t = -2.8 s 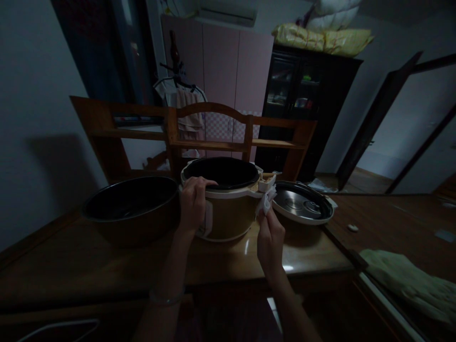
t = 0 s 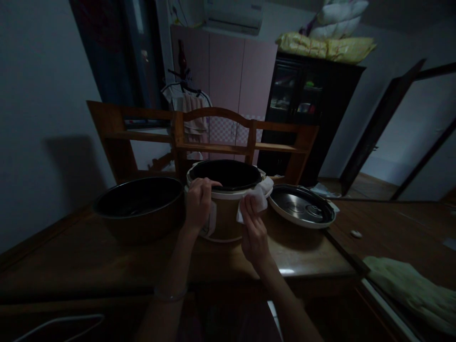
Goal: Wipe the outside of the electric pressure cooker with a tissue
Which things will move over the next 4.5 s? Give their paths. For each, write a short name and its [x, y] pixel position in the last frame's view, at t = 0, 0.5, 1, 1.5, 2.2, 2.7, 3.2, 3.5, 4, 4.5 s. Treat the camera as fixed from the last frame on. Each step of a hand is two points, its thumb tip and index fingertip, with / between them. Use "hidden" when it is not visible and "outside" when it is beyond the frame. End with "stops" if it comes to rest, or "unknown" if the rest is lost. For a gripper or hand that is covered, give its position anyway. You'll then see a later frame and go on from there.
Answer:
white tissue: [254, 201] [225, 202] [238, 231] [268, 230] [266, 235] [272, 237] stops
right hand: [248, 226]/[244, 202] [223, 226]/[216, 202] [237, 254]/[230, 228] [279, 231]/[272, 226] [270, 232]/[267, 229] [281, 229]/[274, 229] [268, 234]/[271, 229] [267, 234]/[268, 234] [279, 229]/[274, 231] [271, 233]/[270, 230]

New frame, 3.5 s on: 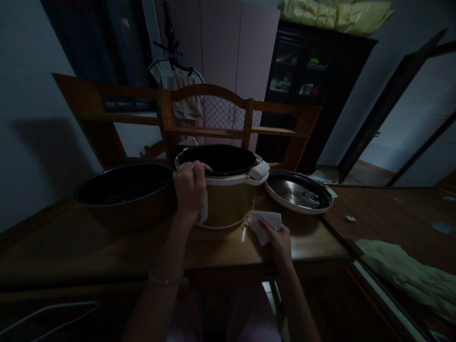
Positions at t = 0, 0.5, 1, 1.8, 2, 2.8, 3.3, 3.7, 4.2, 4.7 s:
white tissue: [264, 226] [268, 223] [266, 223] [268, 221] [267, 221] [264, 224] [265, 221] [263, 187] [258, 201] [246, 223]
right hand: [262, 220]/[263, 220] [274, 215]/[269, 218] [265, 219]/[265, 216] [270, 218]/[269, 213] [269, 218]/[268, 213] [266, 220]/[264, 218] [270, 217]/[266, 217] [262, 187]/[254, 187] [256, 202]/[246, 203] [249, 222]/[239, 220]

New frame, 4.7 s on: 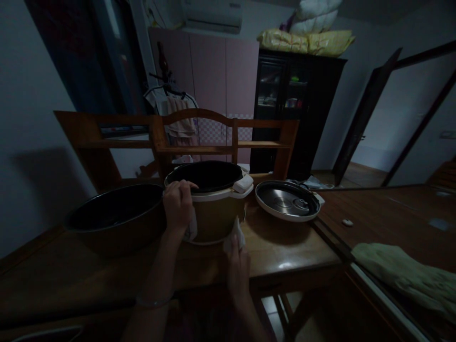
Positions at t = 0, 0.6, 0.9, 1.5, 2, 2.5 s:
white tissue: [236, 236] [244, 206] [237, 209] [219, 222] [206, 218] [208, 225]
right hand: [238, 235]/[230, 233] [238, 214]/[239, 199] [227, 225]/[238, 204] [209, 245]/[212, 218] [199, 246]/[194, 216] [206, 252]/[196, 226]

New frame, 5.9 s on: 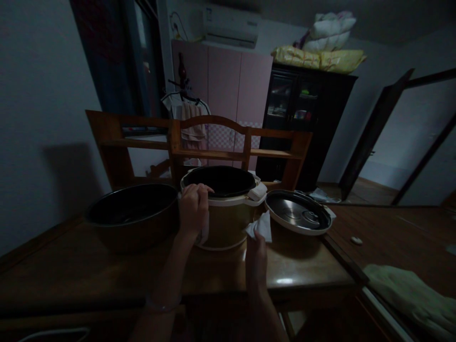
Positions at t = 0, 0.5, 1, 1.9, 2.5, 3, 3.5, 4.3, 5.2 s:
white tissue: [261, 228] [253, 224] [245, 220] [243, 224] [242, 227] [274, 223] [272, 226] [270, 231] [264, 237]
gold and white electric pressure cooker body: [221, 207] [221, 207] [221, 207] [221, 207] [221, 207] [221, 208] [232, 209] [232, 210] [226, 209]
left hand: [203, 187]/[214, 195] [203, 187]/[215, 194] [203, 187]/[214, 194] [203, 187]/[215, 194] [204, 187]/[214, 195] [202, 187]/[214, 195] [194, 184]/[206, 195] [201, 181]/[214, 194] [190, 177]/[200, 189]

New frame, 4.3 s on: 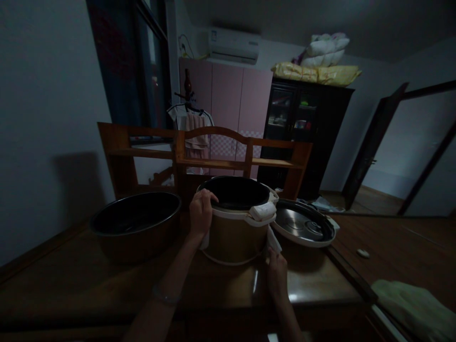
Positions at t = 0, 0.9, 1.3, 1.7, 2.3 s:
white tissue: [273, 242] [266, 249] stops
left hand: [205, 191]/[217, 203] [193, 187]/[203, 199] [197, 188]/[209, 194] [169, 194]/[187, 192] [184, 221]/[186, 216]
right hand: [272, 248]/[263, 252] [270, 251]/[261, 264] stops

